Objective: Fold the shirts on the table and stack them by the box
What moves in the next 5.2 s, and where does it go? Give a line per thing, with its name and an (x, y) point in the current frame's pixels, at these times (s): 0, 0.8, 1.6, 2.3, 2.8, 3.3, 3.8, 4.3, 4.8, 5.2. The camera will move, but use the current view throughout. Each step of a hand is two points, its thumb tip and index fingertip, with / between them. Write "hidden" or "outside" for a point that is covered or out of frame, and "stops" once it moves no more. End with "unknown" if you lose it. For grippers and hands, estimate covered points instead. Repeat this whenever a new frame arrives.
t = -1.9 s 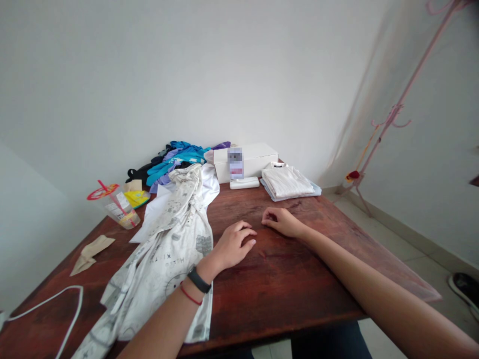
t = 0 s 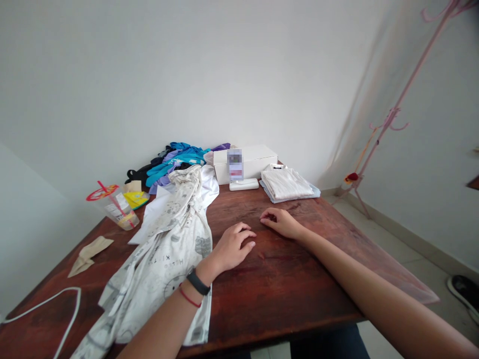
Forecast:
white Hello Kitty print pajama shirt: (165, 258) (165, 258) (183, 260) (171, 248) (258, 335) (232, 295) (221, 294) (220, 289) (208, 325) (213, 327)
left hand: (253, 242)/(258, 237) (252, 239)/(258, 236) (211, 205)/(207, 197) (166, 168)/(167, 173) (286, 182)/(281, 176) (233, 233)/(233, 228) unknown
right hand: (262, 220)/(262, 221) (262, 221)/(261, 222) (263, 219)/(261, 220) (263, 218)/(261, 220) (266, 208)/(255, 217) (267, 233)/(253, 225) (264, 229)/(255, 223) (266, 216)/(257, 212) (268, 225)/(266, 222) (268, 294)/(262, 260)

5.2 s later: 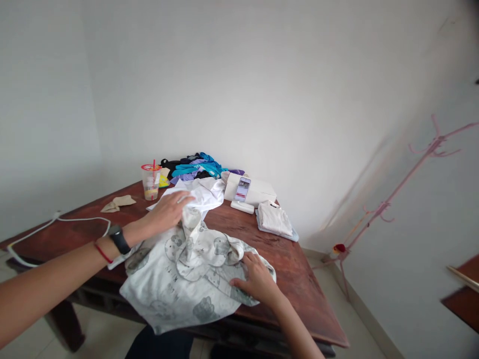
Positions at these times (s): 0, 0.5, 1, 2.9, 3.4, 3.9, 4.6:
white Hello Kitty print pajama shirt: (193, 273) (190, 270) (194, 263) (213, 274) (233, 264) (260, 292) (233, 264)
left hand: (180, 210)/(194, 200) (187, 221)/(202, 218) (180, 194)/(186, 189) unknown
right hand: (231, 281)/(236, 259) (240, 271)/(243, 282) (319, 242)/(314, 242) (271, 201)/(275, 208) (295, 194)/(301, 204) (322, 210)/(326, 217) (406, 212)/(409, 207)

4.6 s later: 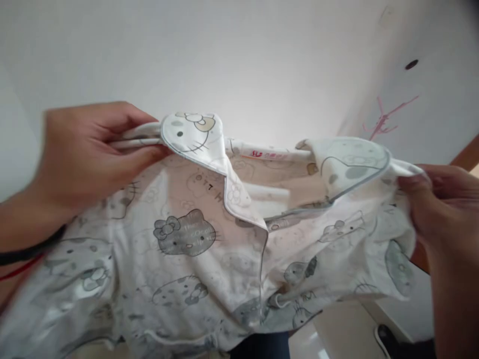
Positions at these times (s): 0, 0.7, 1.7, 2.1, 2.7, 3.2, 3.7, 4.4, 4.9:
white Hello Kitty print pajama shirt: (236, 264) (225, 287) (224, 289) (223, 287) (223, 282) (225, 274) (225, 276) (226, 278) (226, 284)
left hand: (178, 149)/(167, 139) (195, 215)/(190, 218) (188, 217)/(191, 208) (220, 217)/(217, 208) (219, 218)/(220, 208) (216, 205)/(215, 199) (216, 210)/(217, 200) (217, 208)/(215, 211) (218, 216)/(214, 209)
right hand: (396, 175)/(396, 170) (283, 244)/(284, 246) (282, 240)/(277, 232) (247, 223)/(246, 215) (246, 223)/(244, 223) (253, 218)/(254, 207) (255, 215)/(253, 209) (258, 212)/(257, 214) (255, 216)/(256, 212)

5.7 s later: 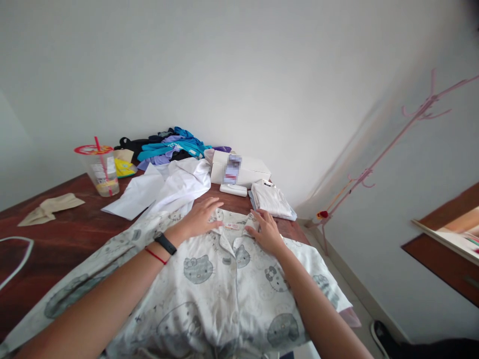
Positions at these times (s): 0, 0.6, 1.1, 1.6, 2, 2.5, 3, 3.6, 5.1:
white Hello Kitty print pajama shirt: (223, 289) (223, 289) (223, 289) (224, 291) (224, 291) (225, 297) (207, 296) (210, 296) (213, 297)
left hand: (222, 223)/(223, 204) (230, 244)/(227, 213) (229, 241)/(227, 217) (229, 238)/(228, 218) (230, 240)/(228, 218) (229, 234)/(227, 216) (200, 207)/(202, 209) (174, 272)/(195, 262) (144, 252)/(141, 257)
right hand: (246, 227)/(250, 211) (234, 241)/(237, 221) (279, 268)/(277, 249) (338, 308)/(331, 295) (359, 295)/(348, 282) (332, 262)/(339, 246) (241, 319)/(239, 286) outside/(225, 346) unknown

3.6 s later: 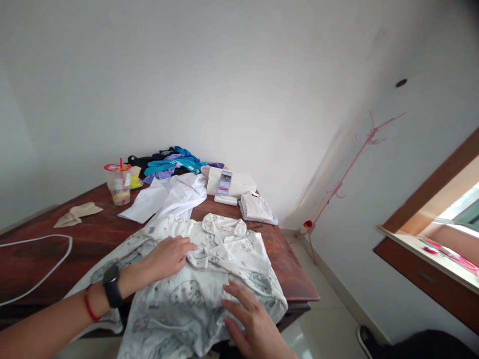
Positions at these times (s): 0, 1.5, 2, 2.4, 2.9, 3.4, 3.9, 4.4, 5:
left hand: (183, 256)/(197, 251) (165, 238)/(161, 243) (172, 251)/(177, 243) (197, 251)/(204, 237) (202, 250)/(200, 236) (197, 257)/(193, 238) (197, 263)/(195, 236) (188, 243)/(189, 240) (187, 243)/(189, 243)

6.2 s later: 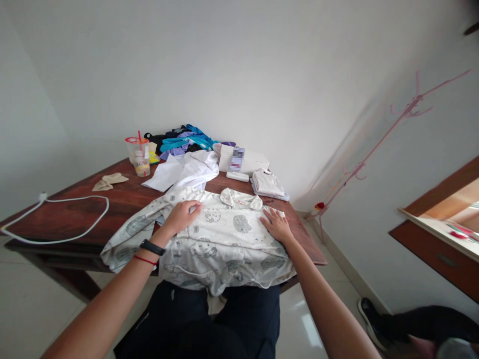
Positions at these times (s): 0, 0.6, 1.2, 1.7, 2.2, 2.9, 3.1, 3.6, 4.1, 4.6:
left hand: (203, 207)/(205, 208) (203, 207)/(205, 208) (209, 217)/(206, 206) (233, 234)/(234, 218) (235, 236)/(234, 218) (236, 238)/(233, 218) (235, 238)/(233, 218) (237, 243)/(233, 218) stops

